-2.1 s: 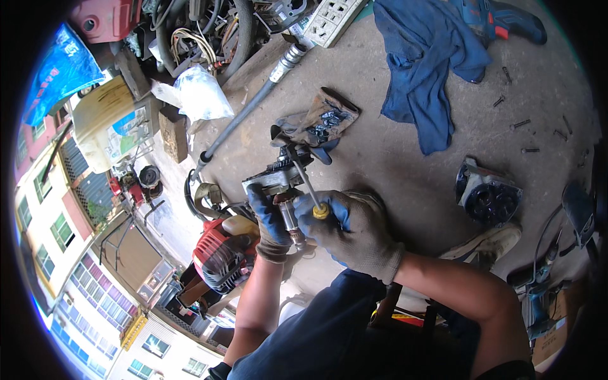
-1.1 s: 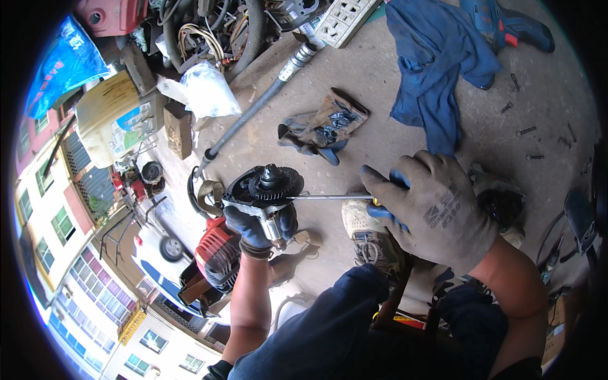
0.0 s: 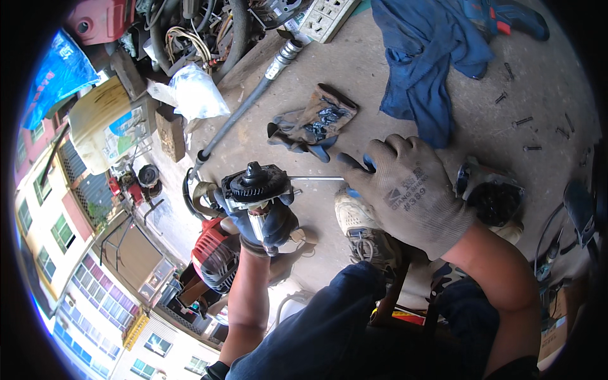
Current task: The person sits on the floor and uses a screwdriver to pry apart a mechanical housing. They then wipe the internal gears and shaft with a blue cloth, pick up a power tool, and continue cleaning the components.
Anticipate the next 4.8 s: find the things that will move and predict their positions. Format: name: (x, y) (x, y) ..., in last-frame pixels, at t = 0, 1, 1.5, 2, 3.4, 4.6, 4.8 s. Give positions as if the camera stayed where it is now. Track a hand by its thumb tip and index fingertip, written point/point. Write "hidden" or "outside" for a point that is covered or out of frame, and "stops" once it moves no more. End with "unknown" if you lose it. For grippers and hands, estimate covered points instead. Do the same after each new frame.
gear housing plate with motor rotor: (257, 197) (267, 185) (274, 186) (273, 199) (273, 202) (283, 187) (284, 185)
yellow-handled screwdriver: (333, 179) (352, 138) (366, 118) (389, 135) (359, 194) (350, 176) (352, 162)
left hand: (218, 192)/(260, 167) (230, 177)/(276, 156) (230, 178)/(284, 155) (222, 193)/(279, 169) (232, 219)/(268, 171) (298, 210)/(287, 179) (298, 206)/(288, 178)
right hand: (366, 186)/(357, 162) (372, 151)/(373, 137) (381, 135)/(391, 126) (408, 165)/(417, 142) (385, 214)/(384, 179) (377, 197)/(379, 166) (376, 186)/(381, 162)

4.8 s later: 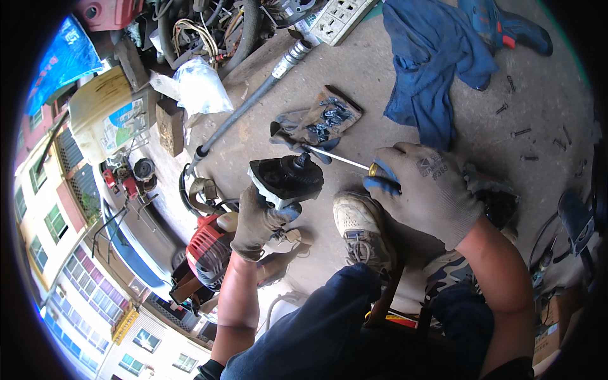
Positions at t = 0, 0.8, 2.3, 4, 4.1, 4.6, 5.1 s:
gear housing plate with motor rotor: (285, 184) (284, 183) (283, 164) (306, 169) (307, 169) (290, 180) (311, 213)
yellow-handled screwdriver: (355, 164) (348, 172) (382, 150) (357, 179) (357, 180) (352, 182) (410, 232)
left hand: (299, 205)/(289, 177) (293, 204)/(286, 179) (291, 180)/(286, 166) (322, 180)/(305, 165) (323, 180)/(306, 164) (291, 193)/(295, 173) (251, 203)/(332, 186)
right hand: (377, 188)/(384, 166) (376, 193)/(378, 167) (398, 171)/(409, 156) (374, 203)/(375, 175) (373, 203)/(374, 174) (374, 202)/(375, 176) (440, 262)/(433, 214)

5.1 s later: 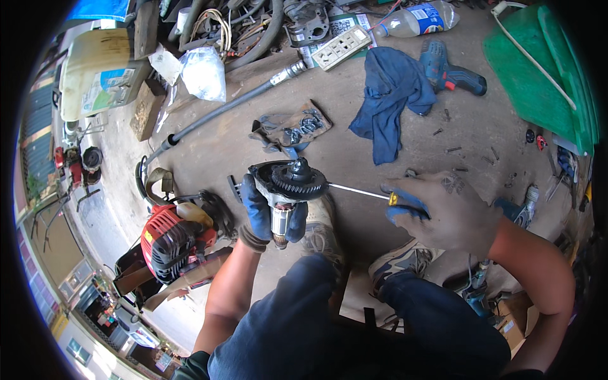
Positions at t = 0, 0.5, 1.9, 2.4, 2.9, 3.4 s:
gear housing plate with motor rotor: (288, 191) (318, 198) (330, 205) (348, 202) (343, 207) (339, 203)
yellow-handled screwdriver: (374, 195) (398, 213) (416, 228) (412, 225) (419, 228) (411, 219)
left hand: (237, 175)/(306, 172) (263, 172)/(325, 169) (276, 182)/(323, 181) (289, 183)/(347, 180) (276, 185)/(341, 182) (284, 179)/(337, 179)
right hand: (399, 215)/(390, 183) (420, 232)/(410, 200) (435, 244)/(428, 215) (428, 244)/(424, 214) (438, 244)/(428, 215) (429, 235)/(423, 209)

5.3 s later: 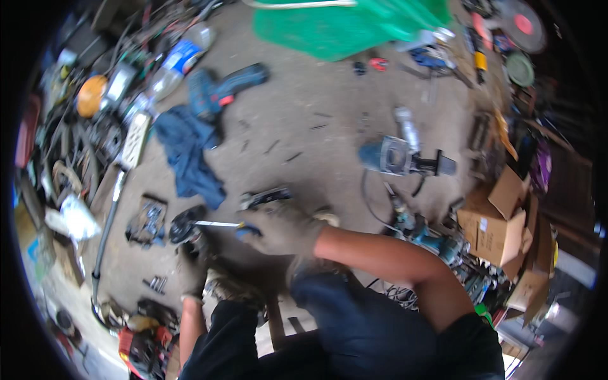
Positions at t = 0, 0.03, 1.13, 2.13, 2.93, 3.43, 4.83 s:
yellow-handled screwdriver: (228, 225) (230, 225) (439, 100) (495, 144) (199, 204) (237, 202) (233, 209)
black-handled screwdriver: (427, 101) (427, 101) (427, 101) (514, 144) (188, 260) (148, 247) (148, 232)
left hand: (205, 244)/(196, 242) (205, 244)/(196, 242) (94, 265)/(94, 257) (135, 289)/(122, 277) (177, 280)/(171, 259) (137, 259)/(129, 254) (132, 241)/(127, 230)
right hand: (248, 237)/(247, 220) (248, 236)/(246, 219) (447, 107)/(442, 105) (496, 148)/(493, 139) (219, 240)/(207, 223) (253, 215)/(250, 191) (251, 217)/(245, 194)

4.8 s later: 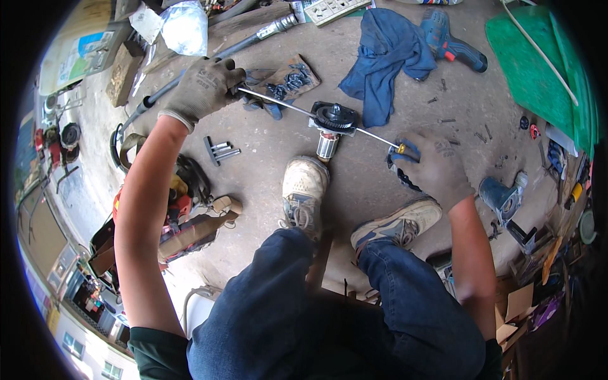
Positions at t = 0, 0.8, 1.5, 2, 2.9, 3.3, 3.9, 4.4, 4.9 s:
yellow-handled screwdriver: (388, 142) (386, 149) (423, 72) hidden hidden hidden outside hidden hidden
black-handled screwdriver: (261, 97) (272, 126) (102, 113) (81, 343) (106, 348) (110, 333) (169, 256) (204, 246) (195, 324)
left hand: (235, 93)/(238, 78) (252, 133)/(245, 126) (164, 163)/(158, 145) (103, 324)/(96, 304) (116, 329)/(117, 317) (128, 314)/(139, 308) (238, 236)/(249, 215) (301, 243)/(292, 212) (279, 310)/(298, 292)
right hand: (403, 163)/(408, 138) (396, 167)/(400, 148) (441, 85)/(437, 65) (148, 45)/(161, 18) (104, 103)/(114, 71) (121, 74)/(137, 42) (146, 51)/outside (126, 179)/(124, 84) (125, 204)/(138, 58)

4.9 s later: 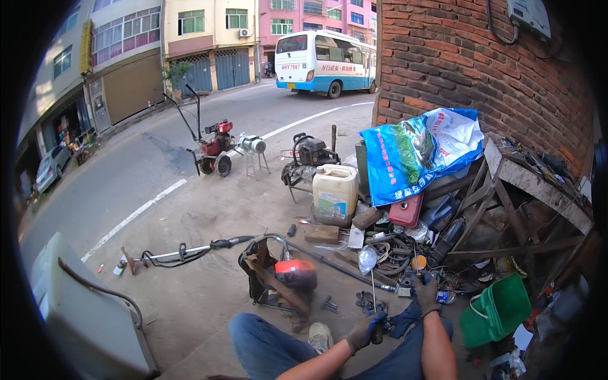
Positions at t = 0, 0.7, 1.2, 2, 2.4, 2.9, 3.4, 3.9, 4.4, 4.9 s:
yellow-handled screwdriver: (418, 268) (424, 264) (491, 293) (414, 343) (402, 340) (400, 341) (395, 340) stops
black-handled screwdriver: (374, 298) (373, 306) (395, 273) (362, 302) (365, 303) (367, 302) (363, 305) (363, 306) (359, 307) (365, 303)
left hand: (385, 316)/(386, 319) (381, 322)/(388, 316) (400, 284)/(404, 285) (356, 296)/(356, 293) (360, 294)/(363, 291) (363, 294)/(366, 290) (357, 301)/(360, 296) (358, 302)/(359, 296) (354, 303)/(356, 298) (362, 296)/(364, 291)
right hand: (413, 278)/(415, 274) (420, 277)/(421, 275) (481, 304)/(483, 297) (417, 348)/(419, 346) (403, 346)/(406, 344) (403, 346)/(406, 344) (397, 346)/(400, 344) stops

